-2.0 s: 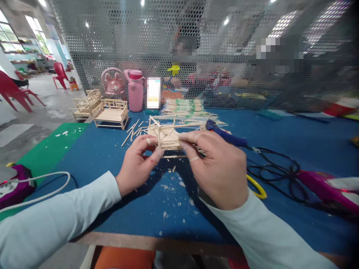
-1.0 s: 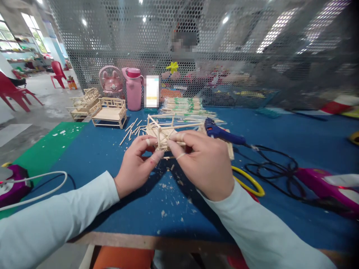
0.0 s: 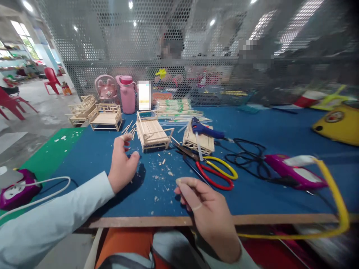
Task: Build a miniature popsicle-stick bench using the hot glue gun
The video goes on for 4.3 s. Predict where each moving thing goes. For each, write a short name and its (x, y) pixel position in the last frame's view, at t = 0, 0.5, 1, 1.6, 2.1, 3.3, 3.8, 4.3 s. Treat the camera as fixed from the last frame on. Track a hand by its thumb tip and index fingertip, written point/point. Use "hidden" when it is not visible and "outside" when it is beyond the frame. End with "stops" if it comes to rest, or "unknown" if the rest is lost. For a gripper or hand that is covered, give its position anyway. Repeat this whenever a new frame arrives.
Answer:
red and yellow handled scissors: (206, 164) (206, 164) (203, 162) (212, 178) (190, 184) (183, 182) (193, 179) (215, 192)
left hand: (137, 151)/(134, 137) (176, 174)/(177, 178) (167, 160)/(164, 174) (165, 160)/(164, 170) (169, 163)/(166, 173) (170, 169)/(170, 179) (172, 165)/(172, 178) (166, 160)/(165, 177)
right hand: (178, 180)/(174, 183) (171, 175)/(176, 191) (214, 165)/(211, 156) (214, 184)/(203, 171) (177, 193)/(179, 177) (169, 196)/(170, 172) (179, 179)/(180, 168) (210, 198)/(210, 186)

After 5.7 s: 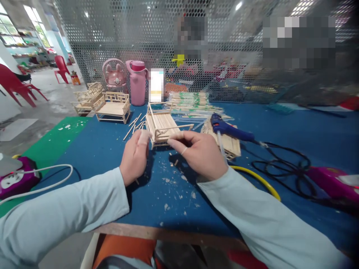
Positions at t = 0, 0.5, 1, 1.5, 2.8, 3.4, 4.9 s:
left hand: (147, 134)/(153, 140) (158, 140)/(159, 139) (158, 140)/(159, 140) (158, 140)/(159, 141) (161, 140)/(159, 144) (161, 141)/(156, 146) (165, 140)/(161, 135)
right hand: (169, 140)/(166, 141) (167, 136)/(163, 136) (165, 137)/(162, 136) (164, 137)/(161, 136) (163, 137)/(159, 133) stops

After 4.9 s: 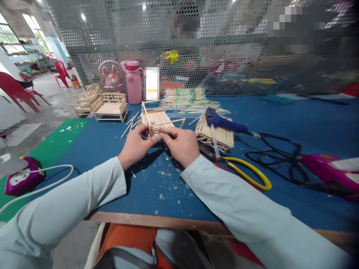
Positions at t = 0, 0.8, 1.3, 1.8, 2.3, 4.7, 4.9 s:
blue hot glue gun: (222, 122) (222, 122) (222, 122) (222, 122) (222, 122) (205, 129) (203, 128)
left hand: (160, 135)/(157, 131) (157, 133)/(148, 116) (157, 133)/(150, 116) (158, 134)/(148, 117) (155, 136)/(146, 117) (153, 136)/(154, 129) (153, 136)/(154, 129)
right hand: (160, 134)/(155, 129) (160, 134)/(155, 128) (166, 133)/(160, 127) (162, 133)/(155, 129) (162, 134)/(157, 128) (197, 138)/(191, 139) (195, 138)/(189, 139)

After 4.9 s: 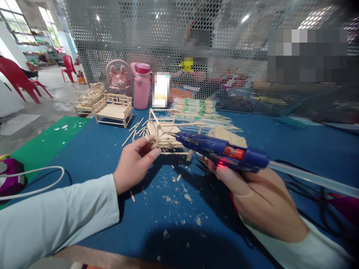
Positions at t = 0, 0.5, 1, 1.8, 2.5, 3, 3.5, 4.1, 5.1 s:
blue hot glue gun: (223, 151) (223, 151) (226, 154) (224, 152) (223, 153) (231, 146) (235, 142) hidden hidden
right hand: (215, 164)/(203, 162) (214, 165)/(200, 151) (215, 165)/(203, 154) (220, 165)/(202, 152) (217, 165)/(201, 149) unknown

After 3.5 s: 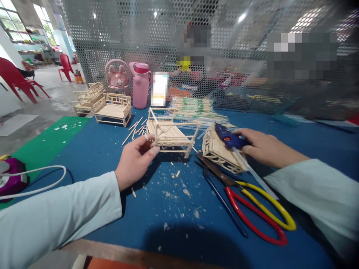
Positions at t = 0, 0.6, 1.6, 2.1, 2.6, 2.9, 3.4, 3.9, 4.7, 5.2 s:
short wooden stick piece: (178, 173) (178, 173) (178, 173) (178, 173) (178, 173) (178, 173) (170, 165) (164, 162) (166, 163) hidden
left hand: (158, 148)/(158, 139) (158, 152)/(158, 144) (157, 151)/(159, 142) (156, 154)/(158, 146) (145, 157)/(146, 135) (145, 146)/(141, 124) (167, 165)/(166, 161) (161, 162)/(162, 157) (163, 162)/(163, 159) (149, 149)/(154, 139)
right hand: (241, 141)/(232, 131) (209, 134)/(206, 135) (171, 146)/(172, 145) (176, 132)/(178, 132) (187, 176)/(188, 184) (187, 174)/(187, 183) (173, 165)/(171, 169) (168, 166)/(164, 166) (170, 164)/(167, 167) (172, 145)/(168, 146)

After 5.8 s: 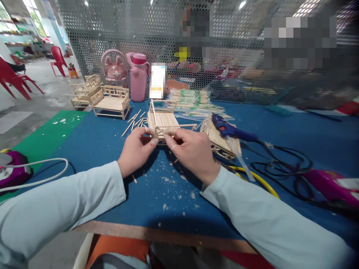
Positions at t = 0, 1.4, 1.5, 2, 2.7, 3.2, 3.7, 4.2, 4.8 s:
left hand: (157, 139)/(154, 135) (156, 140)/(155, 135) (156, 140)/(155, 135) (157, 140)/(155, 135) (162, 136)/(158, 123) (160, 134)/(162, 132) (161, 137)/(162, 133) (162, 134)/(162, 137) (161, 135)/(162, 137)

